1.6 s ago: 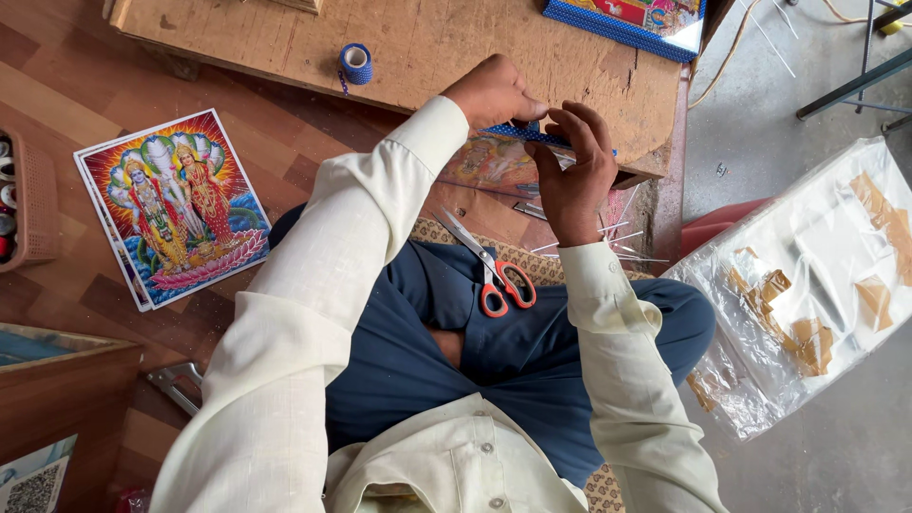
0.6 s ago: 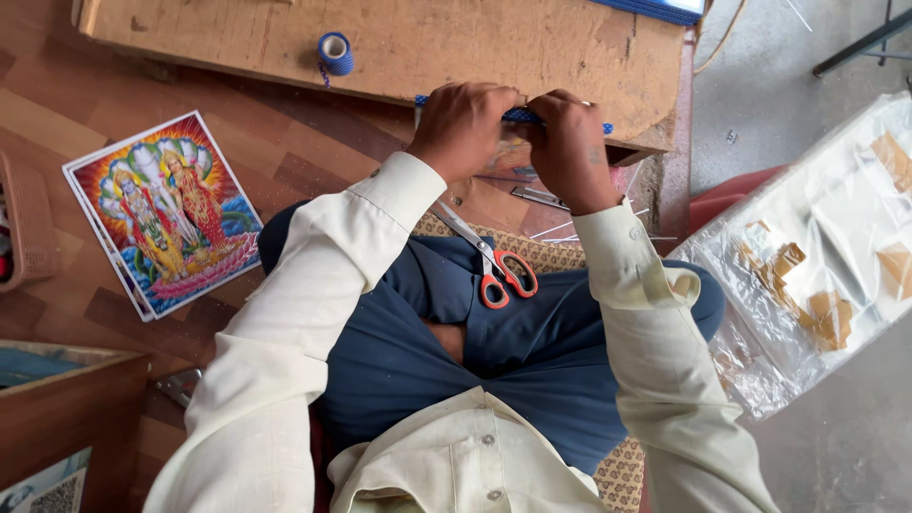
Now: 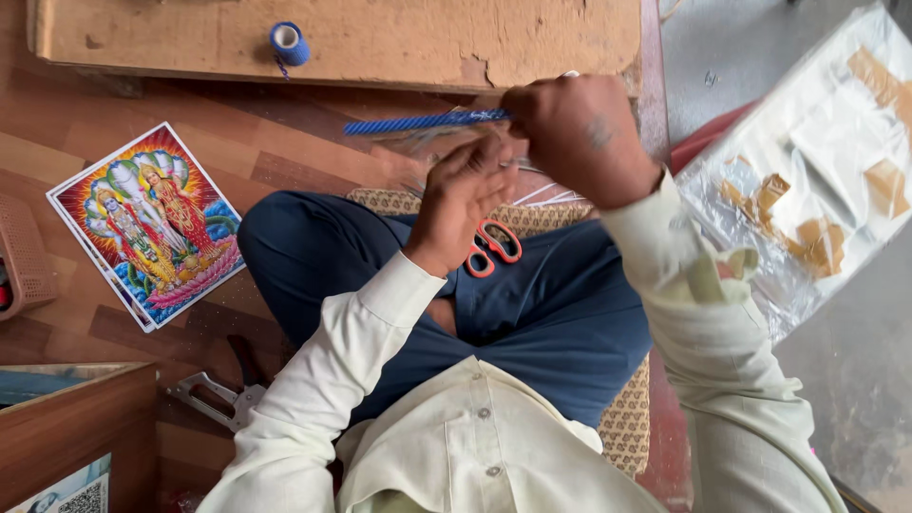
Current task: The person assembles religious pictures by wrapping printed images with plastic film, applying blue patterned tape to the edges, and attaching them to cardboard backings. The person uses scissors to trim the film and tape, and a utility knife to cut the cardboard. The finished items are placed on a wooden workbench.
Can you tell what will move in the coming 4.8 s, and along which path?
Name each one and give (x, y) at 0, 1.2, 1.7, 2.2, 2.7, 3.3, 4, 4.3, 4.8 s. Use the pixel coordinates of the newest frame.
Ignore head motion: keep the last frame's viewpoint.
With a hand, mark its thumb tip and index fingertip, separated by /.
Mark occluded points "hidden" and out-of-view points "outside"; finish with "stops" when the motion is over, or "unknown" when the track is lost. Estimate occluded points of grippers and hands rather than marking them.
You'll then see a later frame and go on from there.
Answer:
cardboard-backed deity picture with blue taped edges: (439, 133) (351, 67) (364, 74) (368, 65) (375, 72) (396, 82) (397, 97) (403, 106) (404, 110)
orange-handled scissors: (482, 237) (494, 251) (482, 256) (475, 255) (477, 232) (489, 216) (499, 207) (488, 203) (484, 201)
left hand: (480, 145)/(499, 143) (419, 182)/(424, 167) (422, 186)/(428, 169) (420, 194)/(425, 171) (423, 211)/(431, 197) (427, 228)/(433, 202) (417, 236)/(425, 209) stops
right hand: (522, 126)/(522, 120) (510, 289)/(464, 254) (476, 310)/(458, 253) (453, 306)/(455, 257) (449, 280)/(455, 231) (455, 265)/(467, 210) (479, 259)/(472, 198) (453, 251)/(461, 196) (449, 240)/(462, 195)

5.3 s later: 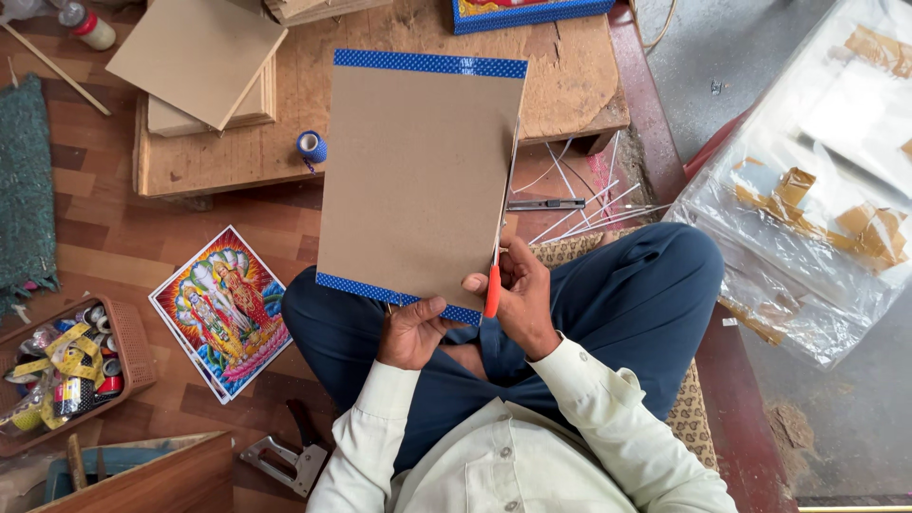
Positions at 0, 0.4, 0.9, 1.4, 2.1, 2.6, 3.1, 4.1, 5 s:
cardboard-backed deity picture with blue taped edges: (419, 187) (435, 201) (432, 198) (427, 194) (357, 159) (410, 105) (452, 121) (444, 112) (444, 112)
orange-handled scissors: (499, 239) (523, 224) (507, 240) (514, 240) (471, 306) (481, 277) stops
roll of blue patterned tape: (311, 147) (311, 147) (311, 147) (311, 147) (311, 147) (311, 147) (311, 147) (313, 146) (460, 192)
left hand: (437, 301)/(442, 270) (441, 319)/(443, 284) (438, 314)/(441, 282) (432, 310)/(435, 281) (390, 266)/(381, 240) (470, 240)/(446, 170) (441, 212)/(415, 193) (351, 168)/(329, 149) (482, 228)/(479, 208)
right hand: (464, 276)/(479, 235) (490, 259)/(499, 215) (471, 273)/(489, 228) (498, 274)/(490, 248) (480, 319)/(480, 269) (547, 175)/(535, 167) (566, 149)/(557, 157) (576, 153)/(566, 152) (491, 216)/(487, 194)

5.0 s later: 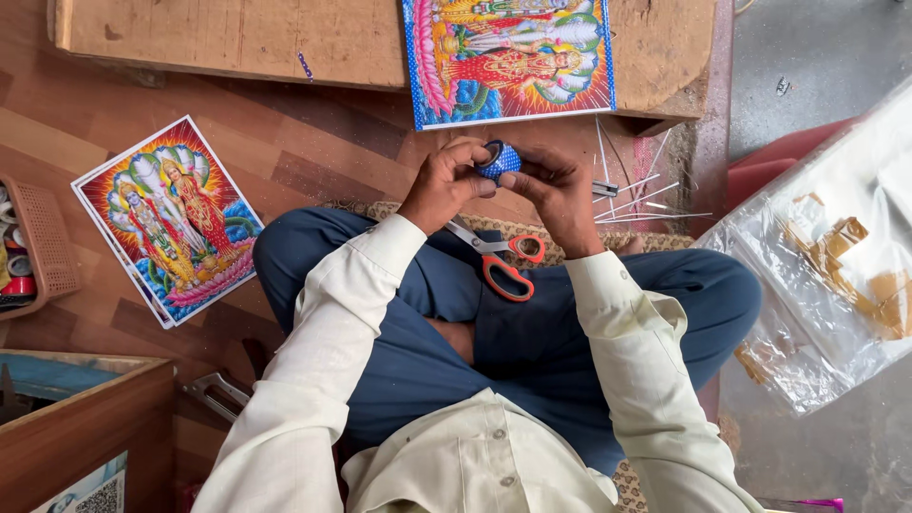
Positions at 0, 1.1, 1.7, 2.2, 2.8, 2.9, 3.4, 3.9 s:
roll of blue patterned tape: (497, 160) hidden (397, 134) (395, 133) (395, 133) (396, 132) (395, 135) (400, 139)
left hand: (491, 185)/(494, 162) (429, 165)/(384, 176) (414, 155)/(405, 150) (416, 154)/(408, 148) (417, 155)/(409, 148) (417, 155)/(410, 148) (417, 157)/(409, 148) (435, 152)/(421, 144)
right hand: (507, 178)/(509, 150) (619, 130)/(620, 134) (619, 130)/(617, 138) (622, 129)/(619, 139) (623, 129)/(620, 139) (624, 129)/(621, 139) (623, 129)/(622, 141) (636, 125)/(638, 125)

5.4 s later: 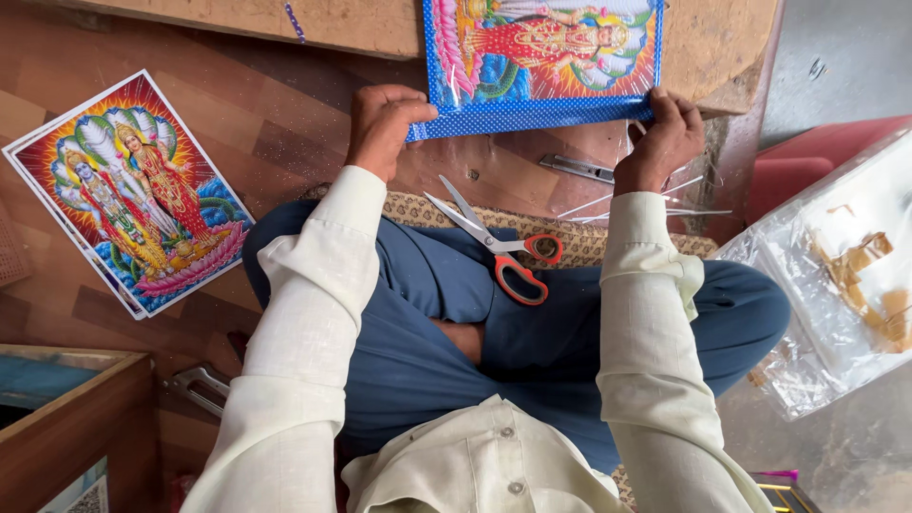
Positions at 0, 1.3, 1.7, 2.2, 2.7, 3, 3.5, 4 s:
orange-handled scissors: (499, 247) (507, 244) (488, 292) (477, 298) (480, 220) (472, 200) (472, 196) (503, 226)
roll of blue patterned tape: (409, 133) (436, 123) (444, 120) (446, 121) (448, 118) (450, 119) (451, 120) hidden
left hand: (432, 107)/(430, 102) (454, 92)/(457, 92) (464, 95)/(465, 95) (460, 94)/(465, 85) (461, 90)/(461, 89) (464, 92)/(467, 83) (462, 91)/(468, 76) outside
right hand: (661, 89)/(666, 94) (527, 261)/(539, 229) (492, 309)/(512, 279) (502, 317)/(483, 302) (490, 223)/(477, 223) (476, 211)/(470, 199) (469, 213)/(472, 190) (525, 259)/(521, 219)

